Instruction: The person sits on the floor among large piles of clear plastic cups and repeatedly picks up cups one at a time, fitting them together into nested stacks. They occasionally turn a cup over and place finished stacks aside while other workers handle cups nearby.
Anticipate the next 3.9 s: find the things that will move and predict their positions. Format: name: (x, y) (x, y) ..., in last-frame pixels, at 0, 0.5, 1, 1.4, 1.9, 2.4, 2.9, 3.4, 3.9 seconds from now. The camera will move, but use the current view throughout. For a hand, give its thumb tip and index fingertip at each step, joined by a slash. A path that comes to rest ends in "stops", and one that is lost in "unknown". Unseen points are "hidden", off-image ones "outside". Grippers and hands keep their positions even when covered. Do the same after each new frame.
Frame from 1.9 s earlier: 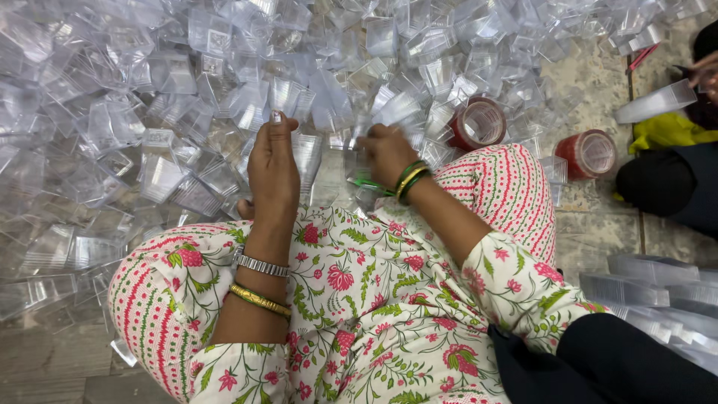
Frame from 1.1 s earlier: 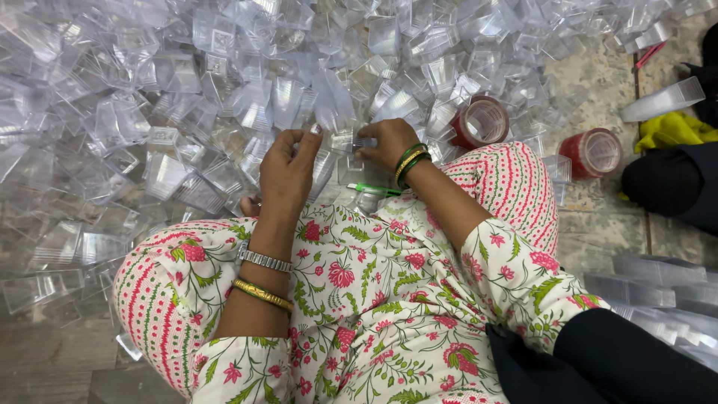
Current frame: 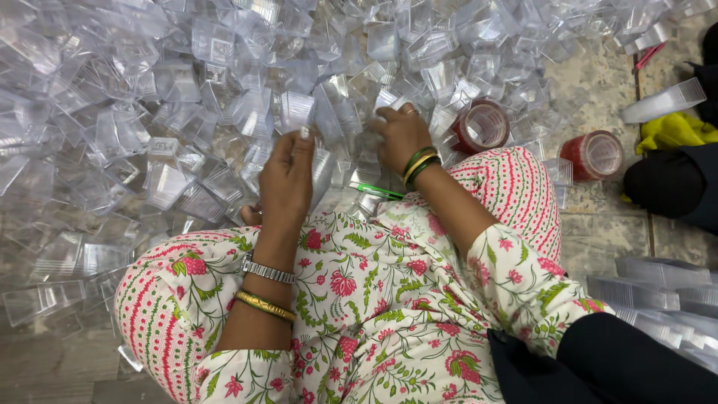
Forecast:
right hand: (379, 140)/(368, 127) (368, 158)/(364, 157) (379, 156)/(380, 150) (369, 164)/(361, 159) (348, 142)/(343, 134) (342, 160)/(333, 150) (385, 137)/(380, 129) (375, 174)/(369, 158) (401, 192)/(387, 190)

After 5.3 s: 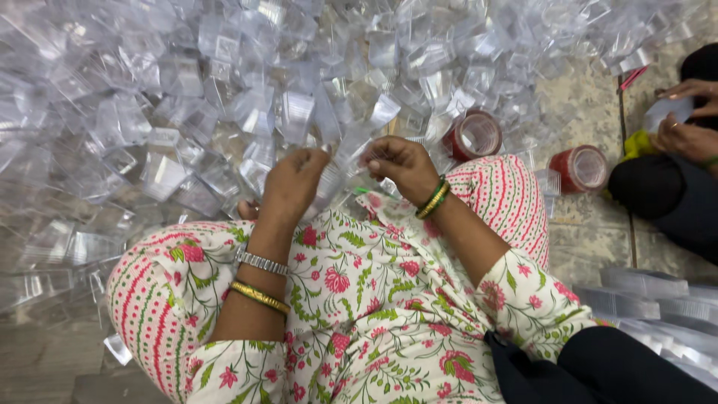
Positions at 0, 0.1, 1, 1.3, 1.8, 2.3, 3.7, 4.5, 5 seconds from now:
stack of nested clear plastic cups: (325, 189) (328, 194) (313, 180) (323, 181) (348, 172) (352, 175) (356, 175) (356, 176) (343, 172)
left hand: (326, 151)/(320, 154) (332, 156)/(329, 164) (308, 133)/(302, 140) (322, 148)/(310, 147) (359, 179)/(352, 139) (356, 175)/(353, 141) (358, 171)/(357, 140) (359, 171)/(357, 140) (345, 148)/(341, 128)
right hand: (372, 166)/(367, 156) (377, 166)/(370, 156) (362, 165)/(361, 152) (346, 185)/(353, 166) (378, 165)/(379, 162) (379, 163)/(374, 159) (388, 151)/(375, 155) (386, 154)/(377, 161) (389, 172)/(371, 133)

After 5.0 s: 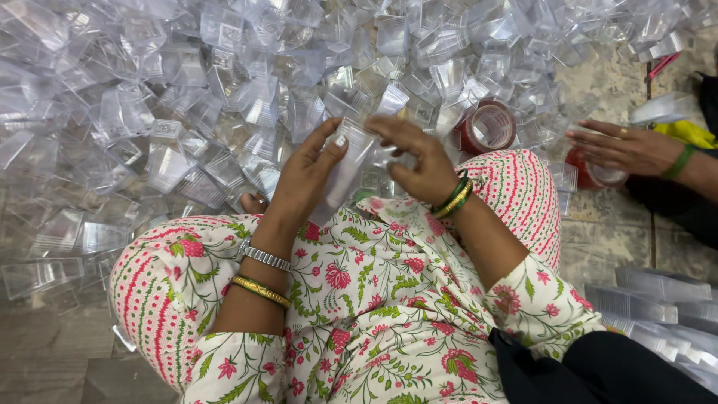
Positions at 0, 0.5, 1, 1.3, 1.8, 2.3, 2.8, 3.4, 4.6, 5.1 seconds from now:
stack of nested clear plastic cups: (346, 166) (346, 156) (380, 155) (370, 149) (383, 143) (385, 140) (606, 179) hidden hidden hidden
left hand: (347, 141)/(345, 120) (314, 124)/(328, 107) (337, 145)/(350, 142) (357, 162)/(359, 142) (374, 193)/(357, 145) (373, 186)/(365, 152) (268, 117)/(279, 119) (292, 127)/(290, 115) (360, 175)/(354, 132) (359, 172)/(354, 134)
right hand: (394, 166)/(375, 126) (369, 158)/(372, 111) (408, 134)/(373, 111) (391, 141)/(395, 90) (420, 133)/(406, 86) (406, 137)/(414, 80) (616, 175)/(644, 127) (568, 257)/(573, 258) (376, 131)/(369, 131) (381, 143)/(373, 140)

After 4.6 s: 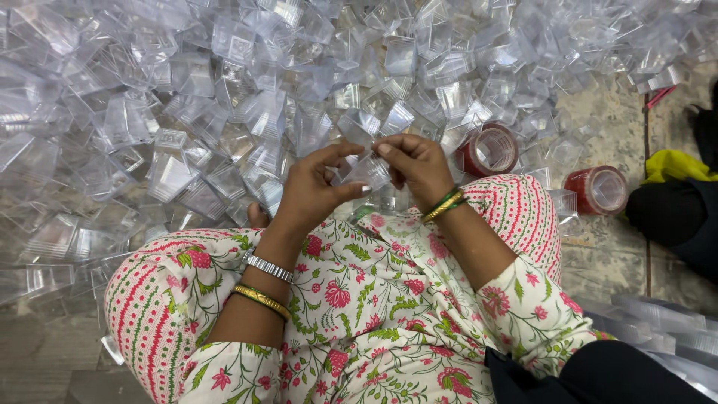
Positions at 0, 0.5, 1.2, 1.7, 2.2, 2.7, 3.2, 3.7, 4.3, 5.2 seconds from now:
stack of nested clear plastic cups: (363, 174) (361, 168) (355, 176) (353, 167) (357, 187) (319, 179) (315, 169) (347, 183) (320, 171) (330, 185)
left hand: (365, 194)/(361, 151) (364, 190)/(361, 152) (352, 167)/(356, 142) (344, 160)/(354, 143) (375, 176)/(370, 143) (309, 128)/(312, 150) (306, 132)/(307, 142) (362, 195)/(347, 157) (312, 136)/(311, 144) (336, 155)/(327, 156)
right hand: (382, 150)/(375, 149) (387, 163)/(379, 159) (393, 151)/(382, 147) (374, 177)/(377, 173) (388, 166)/(377, 165) (397, 193)/(398, 188) (380, 183)/(373, 180) (369, 189)/(356, 185) (385, 161)/(355, 142) (367, 164)/(379, 139)

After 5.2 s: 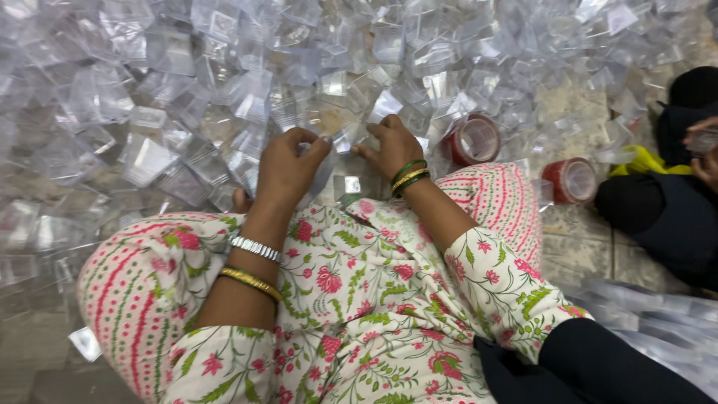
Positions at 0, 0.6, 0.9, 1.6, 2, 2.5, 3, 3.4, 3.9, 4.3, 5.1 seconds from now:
stack of nested clear plastic cups: (320, 171) (321, 178) (325, 179) (354, 169) (328, 163) (311, 148) (292, 131) (298, 135) (314, 155) (325, 173) (334, 168)
left hand: (326, 140)/(316, 141) (334, 154)/(313, 146) (346, 169)/(325, 137) (360, 173)/(362, 140) (338, 137)/(315, 119) (307, 112)/(294, 109) (269, 98)/(268, 103) (276, 97)/(275, 100) (302, 114)/(298, 123) (334, 139)/(324, 146) (356, 161)/(337, 133)
right hand: (355, 151)/(368, 126) (348, 154)/(358, 123) (368, 145)/(365, 129) (389, 157)/(377, 147) (430, 119)/(428, 114) (364, 131)/(367, 126) (331, 136)/(318, 117) (374, 127)/(366, 120) (382, 152)/(363, 128) (371, 141)/(363, 112) (387, 139)/(378, 132)

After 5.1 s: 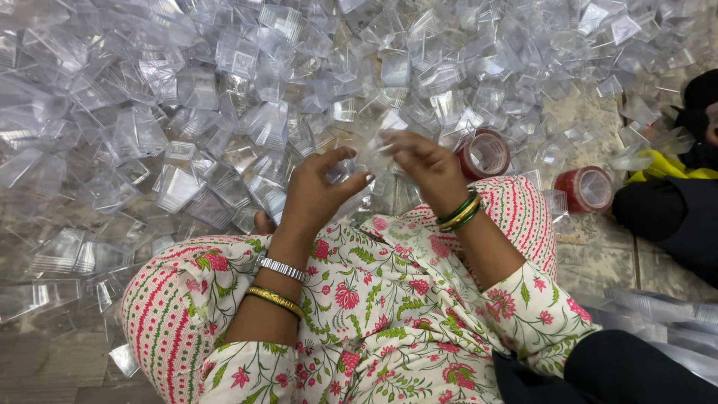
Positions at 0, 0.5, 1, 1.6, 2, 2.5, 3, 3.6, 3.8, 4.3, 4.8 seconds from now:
stack of nested clear plastic cups: (348, 189) (337, 185) (346, 182) (338, 180) (361, 184) (360, 182) (360, 184) (344, 191) (346, 184) (351, 177) (428, 158)
left hand: (368, 181)/(350, 155) (348, 162)/(325, 144) (363, 177)/(341, 147) (334, 156)/(320, 149) (362, 179)/(358, 146) (363, 176)/(359, 149) (364, 175)/(362, 149) (343, 148)/(347, 141) (324, 145)/(322, 140) (313, 136)/(339, 144) (286, 130)/(327, 149)
right hand: (397, 159)/(388, 153) (385, 187)/(381, 176) (382, 165)/(368, 170) (359, 160)/(367, 149) (389, 166)/(382, 155) (395, 163)/(386, 152) (391, 163)/(380, 153) (398, 153)/(391, 135) (385, 191)/(381, 133) (355, 238)/(374, 127) (506, 150)/(411, 132)

